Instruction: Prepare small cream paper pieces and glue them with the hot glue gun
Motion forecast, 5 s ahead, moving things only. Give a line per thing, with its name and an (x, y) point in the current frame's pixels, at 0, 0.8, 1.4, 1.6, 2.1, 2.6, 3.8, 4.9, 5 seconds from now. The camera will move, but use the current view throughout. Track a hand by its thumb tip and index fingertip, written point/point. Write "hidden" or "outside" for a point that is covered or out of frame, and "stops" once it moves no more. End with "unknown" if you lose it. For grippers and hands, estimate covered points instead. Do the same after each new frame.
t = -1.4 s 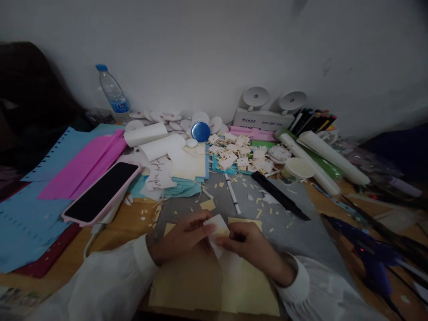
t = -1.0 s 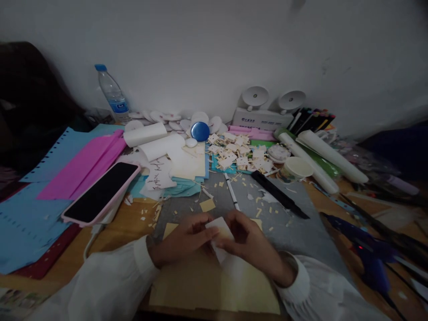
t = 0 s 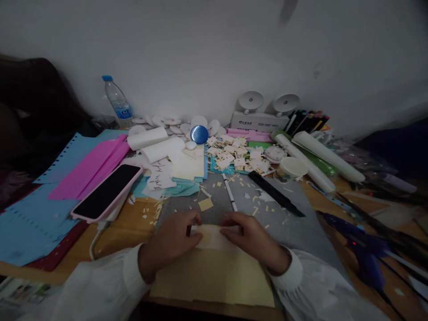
white translucent paper piece: (214, 237) (216, 236) (213, 231) (214, 231) (218, 231) (218, 233) (214, 228) (216, 235) (216, 233)
left hand: (199, 235)/(201, 227) (217, 227)/(218, 230) (213, 226)/(213, 232) (214, 226)/(213, 231) (212, 236)/(215, 231) (214, 230)/(215, 228) (214, 226)/(213, 227) (218, 230)/(216, 236) (218, 230)/(217, 235)
right hand: (223, 230)/(220, 228) (220, 229)/(220, 229) (218, 232)/(219, 240) (219, 231)/(220, 237) (224, 225)/(223, 226) (225, 231)/(224, 234) (217, 223)/(217, 225) (219, 235)/(222, 238) (217, 235)/(224, 243)

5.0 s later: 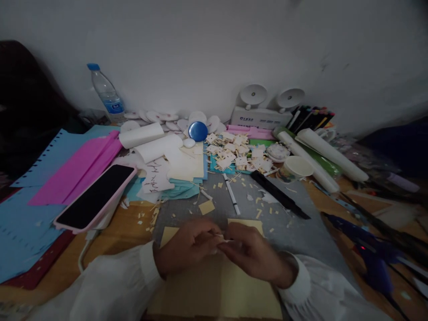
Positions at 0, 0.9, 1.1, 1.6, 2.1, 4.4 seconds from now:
white translucent paper piece: (220, 242) (206, 234) (208, 231) (210, 230) (211, 236) (216, 239)
small cream paper square: hidden (212, 220) hidden hidden hidden (204, 210)
blue hot glue gun: (366, 248) (366, 248) (366, 248) (366, 248) (366, 248) outside
white paper scrap: hidden (258, 240) (279, 194) (295, 198) (307, 200) (307, 200)
left hand: (222, 238)/(220, 243) (220, 219)/(213, 227) (218, 217)/(216, 219) (214, 221)/(219, 211) (221, 239)/(219, 210) (208, 210)/(199, 212)
right hand: (222, 244)/(229, 252) (245, 236)/(248, 246) (276, 193)/(273, 203) (308, 189)/(304, 183) (239, 230)/(236, 220) (415, 252)/outside

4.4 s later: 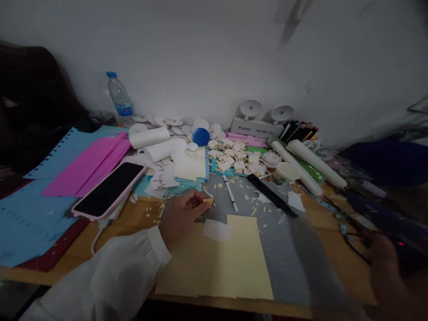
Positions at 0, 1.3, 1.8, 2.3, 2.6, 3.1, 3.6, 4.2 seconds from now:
blue hot glue gun: (400, 239) (259, 209) (255, 209) (256, 207) (256, 207) (255, 208) (253, 209) (251, 210)
left hand: (212, 202)/(204, 204) (216, 213)/(215, 205) (216, 214)/(213, 204) (215, 212)/(213, 202) (217, 209)/(214, 200) (217, 205)/(216, 198) (218, 220)/(214, 204) (218, 221)/(211, 204)
right hand: (369, 233)/(394, 216) (248, 213)/(255, 223) (249, 214)/(255, 223) (248, 213)/(254, 223) (249, 212)/(255, 221) (248, 212)/(254, 222) (248, 213)/(251, 217) (247, 214)/(249, 210)

